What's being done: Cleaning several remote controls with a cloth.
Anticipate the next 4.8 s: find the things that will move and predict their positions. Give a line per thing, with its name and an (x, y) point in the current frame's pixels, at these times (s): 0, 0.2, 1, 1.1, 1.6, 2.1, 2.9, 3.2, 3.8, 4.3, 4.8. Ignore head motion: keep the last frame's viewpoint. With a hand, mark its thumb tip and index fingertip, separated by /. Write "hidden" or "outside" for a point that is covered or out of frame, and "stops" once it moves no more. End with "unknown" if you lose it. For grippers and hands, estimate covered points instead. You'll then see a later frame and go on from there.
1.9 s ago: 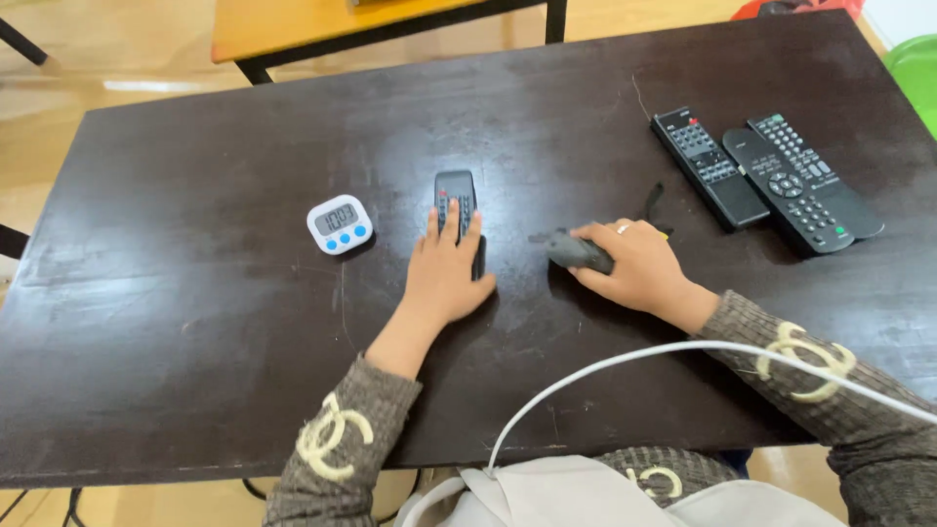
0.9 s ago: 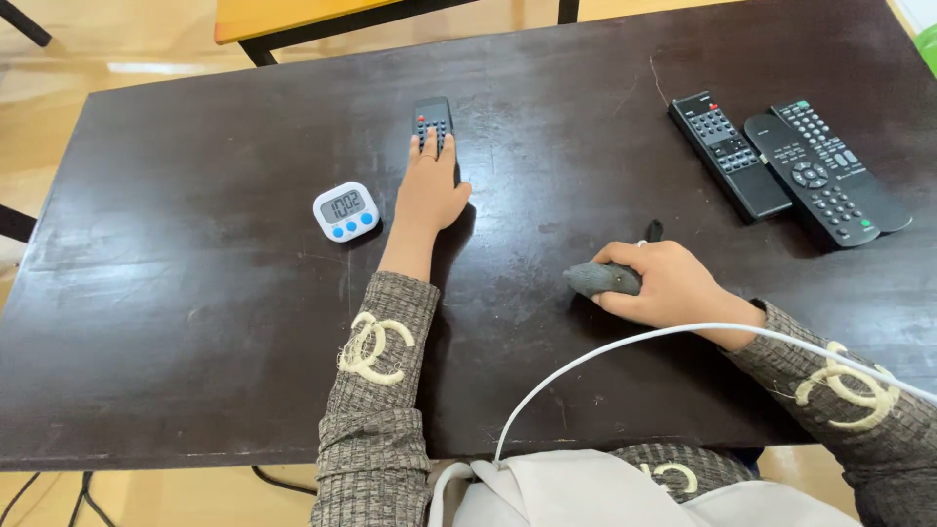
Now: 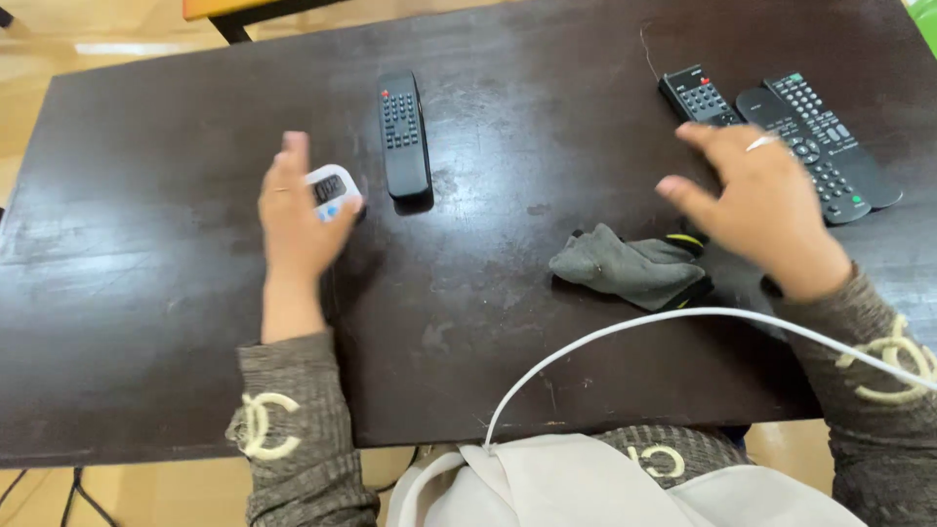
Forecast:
white digital timer: (334, 192) (322, 202) (287, 204) stops
gray sock cleaning cloth: (630, 269) (630, 269) (630, 269) (630, 269) (630, 269) (630, 269) (630, 269) (630, 269) (630, 269) (563, 288) (535, 307)
long rectangular black remote: (707, 111) (707, 111) (693, 135) (696, 136) (700, 149) (774, 108) (535, 223) (475, 241) (444, 234) (463, 247) (517, 274)
left hand: (359, 202)/(307, 140) (336, 227)/(255, 157) (308, 230)/(261, 183) (307, 230)/(264, 182) (308, 223)/(243, 176) (303, 213)/(221, 177) (508, 249)/(487, 192) (450, 238)/(496, 200) (406, 211)/(463, 195) (425, 216)/(484, 210) (483, 238)/(537, 253)
right hand: (661, 199)/(677, 141) (705, 166)/(737, 122) (712, 172)/(758, 146) (711, 170)/(750, 142) (685, 172)/(740, 122) (679, 164)/(744, 100) (554, 265)/(581, 177) (523, 309)/(533, 261) (626, 302)/(613, 239) (589, 310)/(525, 282) (553, 293)/(520, 296)

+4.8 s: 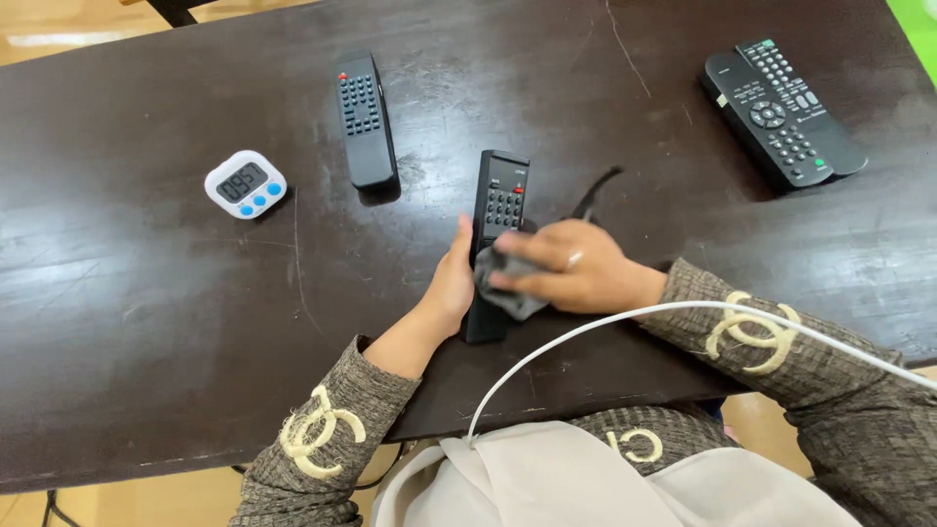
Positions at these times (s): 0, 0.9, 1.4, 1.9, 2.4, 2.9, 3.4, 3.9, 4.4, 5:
gray sock cleaning cloth: (515, 283) (519, 278) (535, 222) (524, 237) (531, 257) (533, 264) (535, 266) (525, 263) (527, 262) (537, 264)
long rectangular black remote: (495, 243) (498, 243) (499, 247) (499, 252) (506, 259) (506, 263) (499, 270) (500, 264) (505, 266) (508, 267)
left hand: (460, 217)/(515, 229) (467, 210)/(518, 228) (477, 212)/(517, 247) (473, 212)/(517, 241) (513, 238)/(522, 243) (518, 242)/(531, 253) (505, 242)/(523, 247) (500, 236)/(521, 241) (500, 233)/(519, 233) (497, 236)/(524, 242)
right hand: (533, 267)/(500, 270) (537, 277)/(499, 262) (549, 225)/(518, 224) (535, 254)/(497, 232) (539, 286)/(524, 244) (542, 288)/(529, 240) (535, 292)/(526, 246) (523, 300)/(511, 238) (534, 292)/(512, 227) (540, 288)/(521, 237)

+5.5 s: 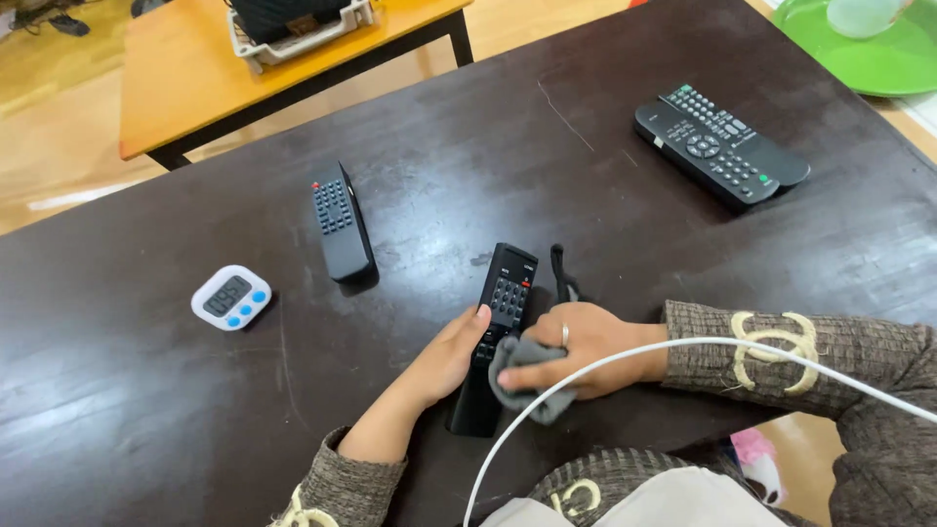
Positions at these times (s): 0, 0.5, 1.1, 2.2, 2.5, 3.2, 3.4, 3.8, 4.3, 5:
gray sock cleaning cloth: (529, 373) (523, 333) (527, 356) (519, 358) (518, 352) (523, 359) (518, 354) (523, 357) (518, 369) (528, 376)
left hand: (483, 310)/(511, 316) (480, 310)/(500, 303) (499, 327)/(508, 311) (485, 312)/(502, 297) (489, 312)/(501, 299) (499, 323)/(505, 302) (499, 320)/(508, 296) (500, 326)/(506, 308) (483, 306)/(507, 304) (505, 337)/(508, 307)
right hand: (537, 389)/(501, 375) (538, 357)/(500, 327) (545, 381)/(507, 338) (541, 381)/(501, 345) (530, 376)/(505, 340) (532, 383)/(508, 345) (526, 381)/(499, 337) (531, 380)/(504, 340) (536, 387)/(491, 342) (558, 405)/(505, 347)

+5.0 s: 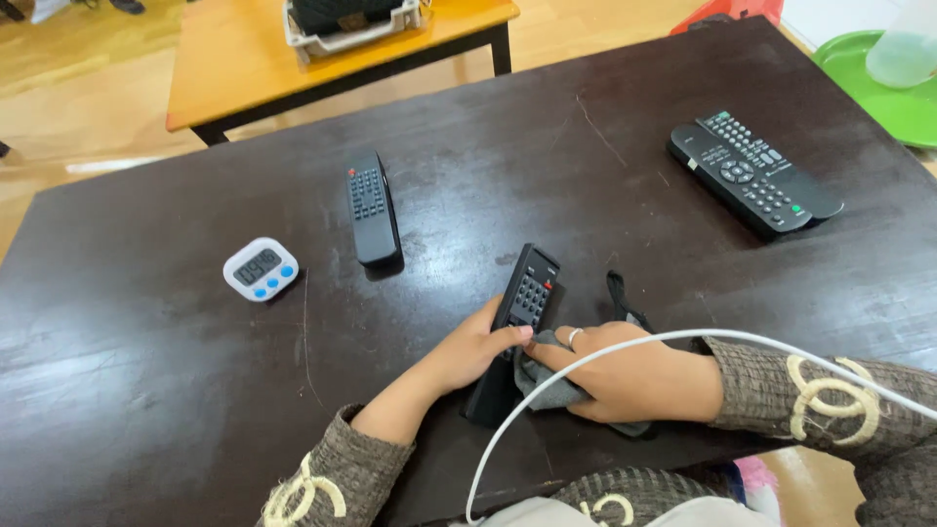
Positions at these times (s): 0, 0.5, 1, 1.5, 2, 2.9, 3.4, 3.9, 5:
gray sock cleaning cloth: (548, 375) (545, 360) (549, 362) (567, 367) (576, 401) (535, 310) (531, 320) (524, 315) (530, 326)
long rectangular black remote: (512, 334) (512, 333) (510, 338) (507, 342) (309, 244) (494, 290) (498, 303) (494, 304) (500, 310)
left hand: (528, 335)/(532, 307) (519, 321)/(525, 303) (521, 326)/(526, 307) (513, 325)/(522, 307) (317, 232)/(299, 216) (480, 260)/(489, 245) (498, 280)/(489, 256) (495, 278)/(493, 263) (502, 287)/(499, 259)
right hand: (576, 406)/(527, 344) (566, 368)/(535, 333) (565, 381)/(533, 333) (568, 378)/(535, 359) (573, 418)/(517, 383) (544, 334)/(506, 292) (543, 336)/(501, 298) (535, 339)/(502, 298) (535, 344)/(513, 300)

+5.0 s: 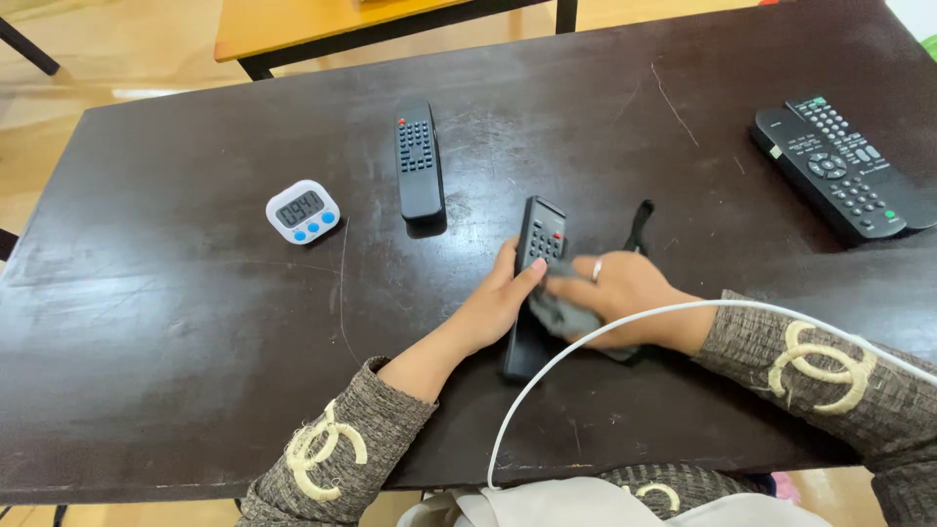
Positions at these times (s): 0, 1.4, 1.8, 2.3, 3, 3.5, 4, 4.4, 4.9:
gray sock cleaning cloth: (564, 307) (568, 268) (572, 260) (575, 263) (586, 271) (593, 225) (570, 256) (583, 249) (566, 296)
left hand: (539, 265)/(537, 236) (547, 266)/(539, 229) (546, 265)/(540, 231) (550, 277)/(541, 232) (551, 280)/(547, 235) (548, 280)/(537, 228) (543, 288)/(537, 232) (545, 294)/(538, 232) (553, 329)/(537, 222)
right hand: (566, 327)/(550, 279) (566, 292)/(548, 243) (566, 277)/(552, 233) (576, 280)/(557, 242) (582, 293)/(576, 257) (585, 241)/(586, 199) (582, 269)/(558, 248) (586, 269)/(571, 242) (581, 315)/(547, 292)

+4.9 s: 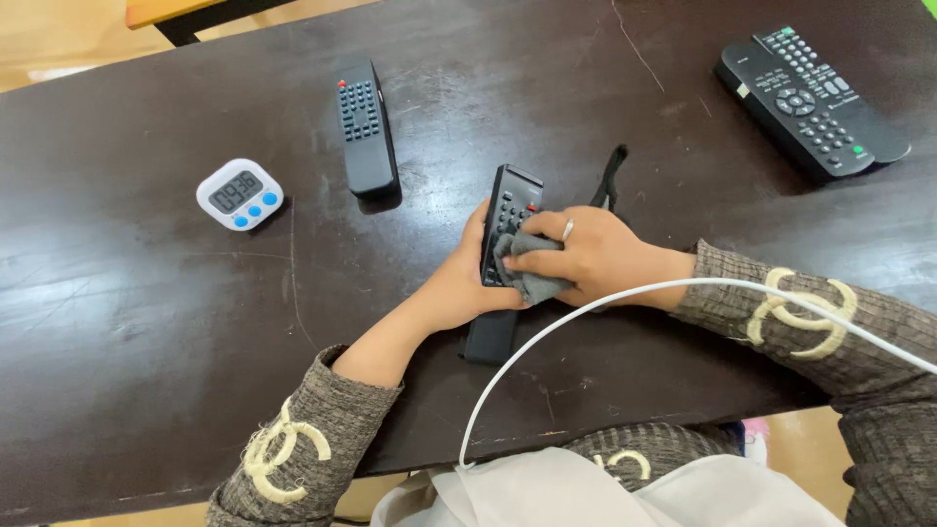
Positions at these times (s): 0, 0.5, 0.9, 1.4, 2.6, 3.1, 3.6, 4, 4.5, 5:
gray sock cleaning cloth: (533, 268) (534, 266) (545, 278) (545, 276) (555, 240) (582, 172) (564, 205) (555, 200) (556, 199) (569, 200)
left hand: (522, 303)/(499, 192) (494, 234)/(511, 202) (500, 240)/(511, 203) (502, 242)/(516, 205) (505, 243)/(517, 204) (507, 243)/(519, 205) (505, 241)/(513, 207) (504, 241)/(516, 205) (509, 249)/(510, 208) (515, 257)/(520, 208)
right hand: (550, 286)/(512, 266) (544, 286)/(509, 249) (564, 311)/(522, 270) (560, 300)/(525, 263) (560, 263)/(534, 234) (581, 197)/(558, 164) (580, 219)/(552, 202) (564, 216)/(536, 187) (559, 219)/(541, 178) (559, 228)/(549, 195)

